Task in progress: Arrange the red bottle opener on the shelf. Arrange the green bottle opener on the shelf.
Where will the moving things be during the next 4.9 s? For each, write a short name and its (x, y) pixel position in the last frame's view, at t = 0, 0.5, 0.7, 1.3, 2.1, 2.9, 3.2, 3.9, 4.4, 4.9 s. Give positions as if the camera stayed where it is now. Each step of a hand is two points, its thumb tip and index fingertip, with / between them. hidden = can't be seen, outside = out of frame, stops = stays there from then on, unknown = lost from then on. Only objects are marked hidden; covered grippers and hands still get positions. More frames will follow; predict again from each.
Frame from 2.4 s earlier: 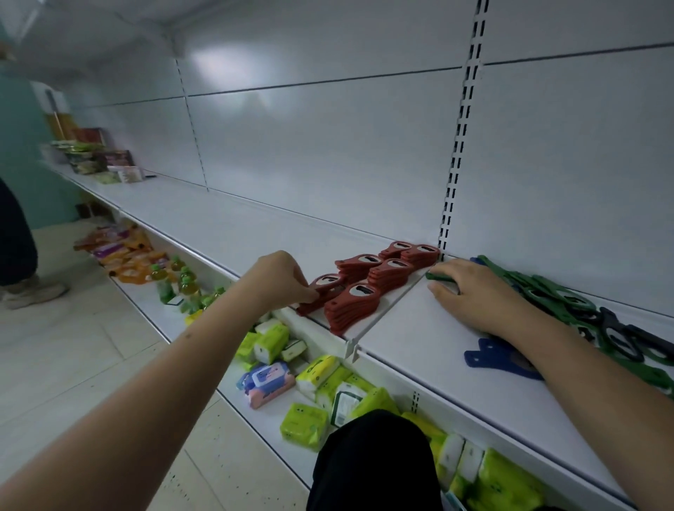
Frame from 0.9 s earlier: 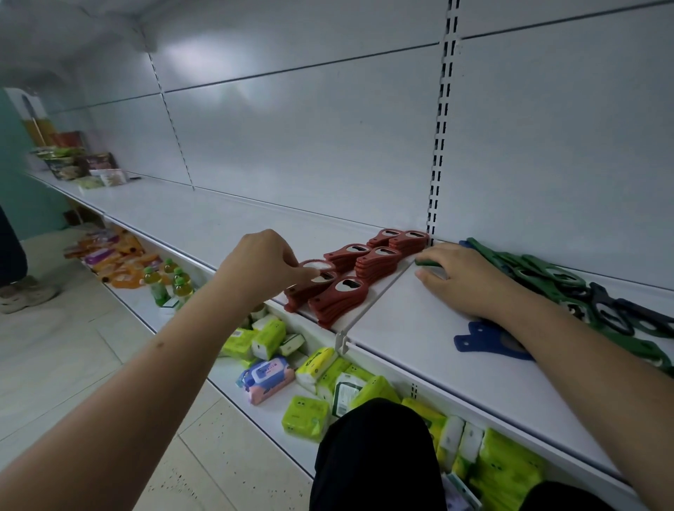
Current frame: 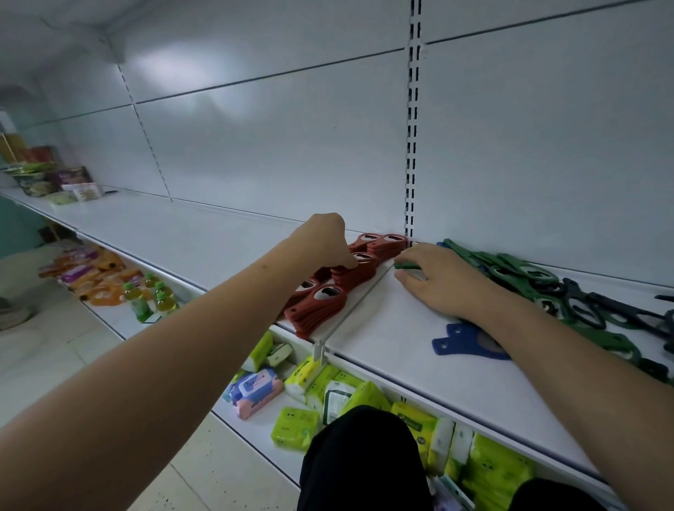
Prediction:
stack of red bottle openers: (300, 293) (300, 293) (300, 293) (285, 297) (290, 293) (276, 292) stops
stack of green bottle openers: hidden hidden hidden hidden hidden hidden hidden (595, 258) (617, 234) (506, 205)
left hand: (354, 261)/(331, 252) (336, 258)/(310, 256) (315, 292)/(290, 294) (289, 289)/(270, 293) (303, 290)/(273, 296) (587, 357)/(568, 297) (589, 318)/(584, 277) (561, 246)/(568, 235) (573, 267)/(596, 241) (510, 196)/(520, 199)
right hand: (396, 270)/(391, 260) (397, 270)/(392, 259) (400, 268)/(395, 260) (399, 268)/(394, 260) (400, 265)/(395, 256) (577, 265)/(568, 237) (591, 250)/(574, 245) (625, 240)/(624, 242) (614, 253)/(606, 248) (605, 241)/(596, 269)

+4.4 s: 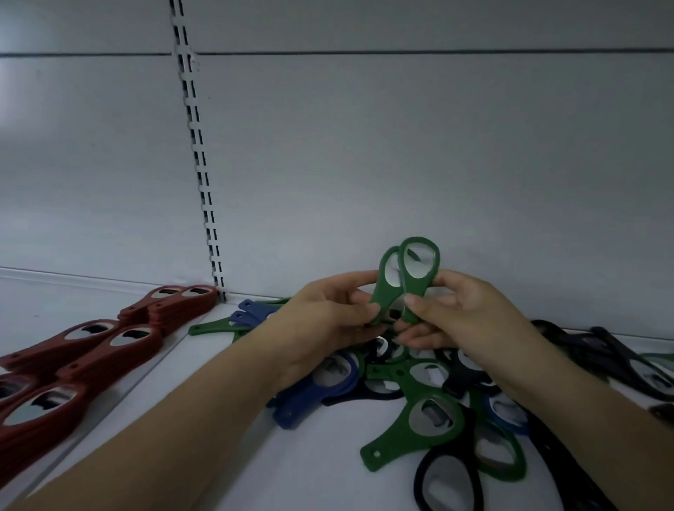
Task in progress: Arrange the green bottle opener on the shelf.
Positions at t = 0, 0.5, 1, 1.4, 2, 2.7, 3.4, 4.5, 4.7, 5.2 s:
stack of green bottle openers: (405, 276) (308, 249) (277, 252) (284, 269) (308, 321) (313, 305) (278, 280) (234, 324) (235, 330) (214, 351)
left hand: (374, 315)/(391, 283) (309, 238)/(322, 241) (288, 252)/(303, 236) (299, 253)/(315, 263) (344, 267)/(371, 315) (321, 249)/(350, 286) (310, 241)/(313, 250) (262, 329)/(238, 312) (268, 336)/(243, 317) (266, 344)/(228, 336)
right hand: (405, 296)/(400, 291) (391, 288)/(391, 318) (369, 312)/(372, 307) (402, 257)/(401, 269) (356, 293)/(352, 259) (373, 250)/(370, 245) (393, 289)/(385, 288) (300, 308)/(288, 281) (302, 305)/(290, 303) (309, 245)/(312, 244)

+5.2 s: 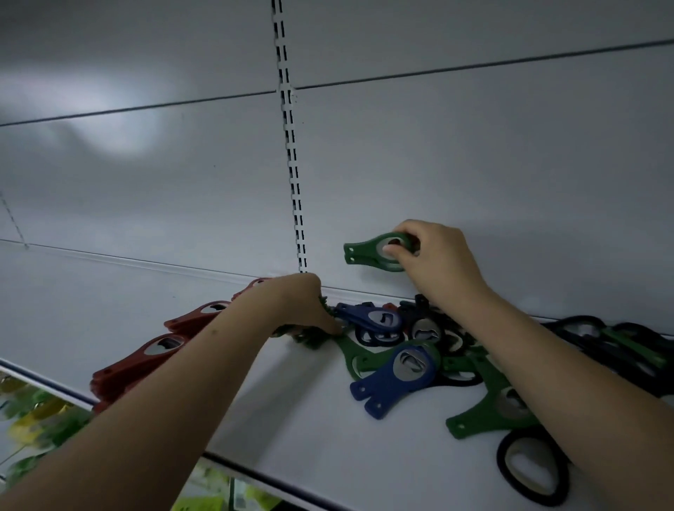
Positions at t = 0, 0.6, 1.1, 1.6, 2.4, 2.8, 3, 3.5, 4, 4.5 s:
stack of green bottle openers: (305, 331) (295, 315) (326, 296) (358, 320) (334, 308) (343, 293) (346, 293) (340, 303) (270, 277) (303, 294)
left hand: (347, 328)/(316, 320) (338, 314)/(330, 305) (363, 284)/(364, 285) (375, 257)/(412, 307) (356, 267)/(365, 276) (354, 266)/(352, 259) (356, 259)/(354, 254) (360, 270)/(363, 277) (292, 256)/(289, 245) (333, 299)/(320, 274)
right hand: (385, 244)/(387, 243) (409, 263)/(404, 265) (419, 251)/(406, 241) (389, 273)/(388, 273) (333, 335)/(333, 291) (345, 326)/(352, 286) (338, 322)/(350, 288) (353, 303)/(348, 304) (295, 330)/(287, 300) (345, 309)/(374, 322)

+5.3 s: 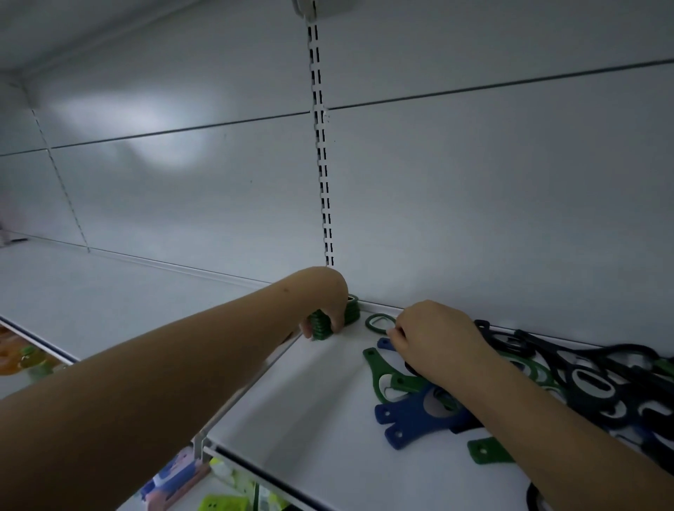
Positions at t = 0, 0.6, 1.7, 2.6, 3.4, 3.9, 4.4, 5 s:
stack of green bottle openers: (383, 374) (383, 374) (383, 374) (383, 374) (385, 374) (364, 355) (362, 286) (359, 308)
left hand: (338, 331)/(328, 304) (344, 322)/(328, 300) (320, 351)/(287, 339) (342, 323)/(309, 310) (384, 385)/(405, 371) (356, 370)/(352, 351) (370, 285)/(381, 287) (355, 269)/(373, 292)
right hand: (390, 317)/(410, 337) (390, 317)/(409, 335) (399, 316)/(416, 339) (394, 316)/(410, 335) (389, 325)/(411, 330) (373, 330)/(408, 328) (395, 319)/(432, 327) (406, 280)/(419, 295)

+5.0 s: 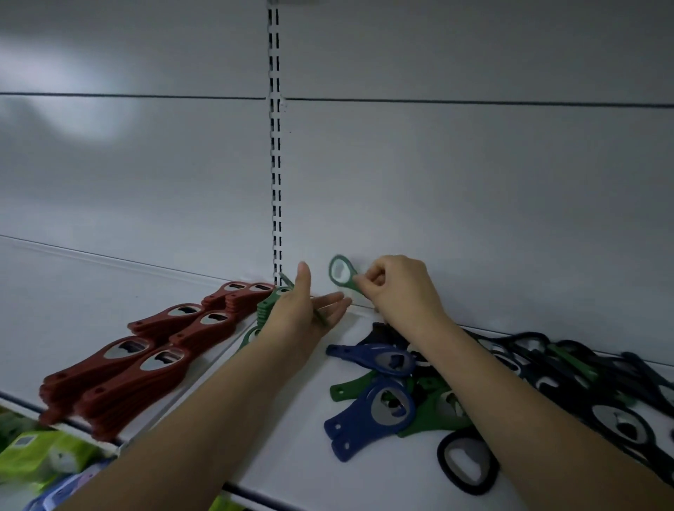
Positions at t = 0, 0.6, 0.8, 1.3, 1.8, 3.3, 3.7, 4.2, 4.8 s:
stack of green bottle openers: (307, 302) (333, 284) (340, 314) (358, 352) (354, 329) (354, 344) (311, 315) (228, 322) (246, 343)
blue bottle opener: (374, 357) (376, 359) (375, 339) (375, 339) (375, 339) (375, 339) (375, 339) hidden hidden
left hand: (306, 263)/(321, 287) (349, 268)/(362, 266) (378, 311)/(354, 323) (403, 377)/(364, 365) (363, 311)/(358, 326) (368, 288)/(396, 323) (337, 282)/(334, 283) (275, 329)/(252, 307) (277, 356)/(247, 323)
right hand: (355, 275)/(366, 290) (392, 379)/(373, 346) (392, 337)/(393, 324) (430, 423)/(444, 361) (425, 343)/(429, 341) (375, 322)/(371, 299) (412, 301)/(399, 291) (302, 333)/(314, 351) (306, 357)/(309, 358)

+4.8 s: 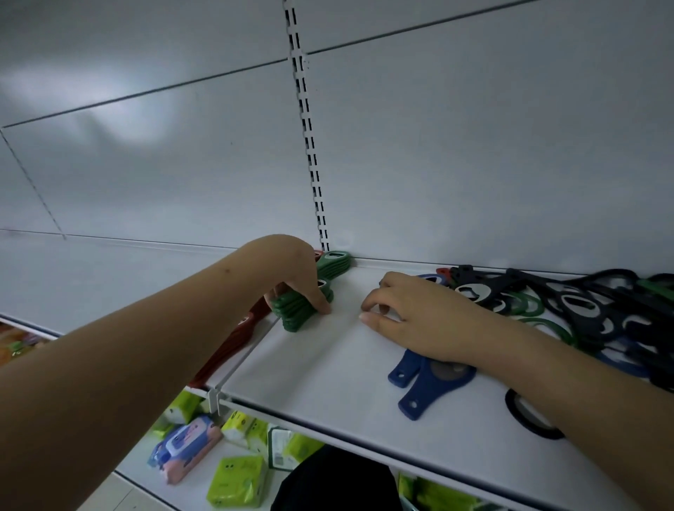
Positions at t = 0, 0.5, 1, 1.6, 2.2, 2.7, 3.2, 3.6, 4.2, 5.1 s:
small bunch of green bottle openers: hidden hidden hidden (517, 327) (454, 235) (453, 247) (444, 222) (498, 255) (483, 263) (416, 248)
left hand: (332, 314)/(301, 287) (325, 306)/(299, 283) (320, 294)/(293, 270) (530, 350)/(513, 318) (444, 247)/(443, 247) (443, 259)/(448, 256) (441, 229)/(455, 240) (467, 242)/(492, 261) (505, 287)/(507, 299) (430, 206)/(437, 227)
right hand: (359, 312)/(363, 314) (360, 313)/(362, 312) (361, 287)/(361, 295) (526, 330)/(521, 307) (491, 308)/(534, 299) (499, 320)/(502, 287) (533, 270)/(539, 275) (535, 238)/(541, 256) (494, 250)/(489, 238) (493, 295)/(500, 302)

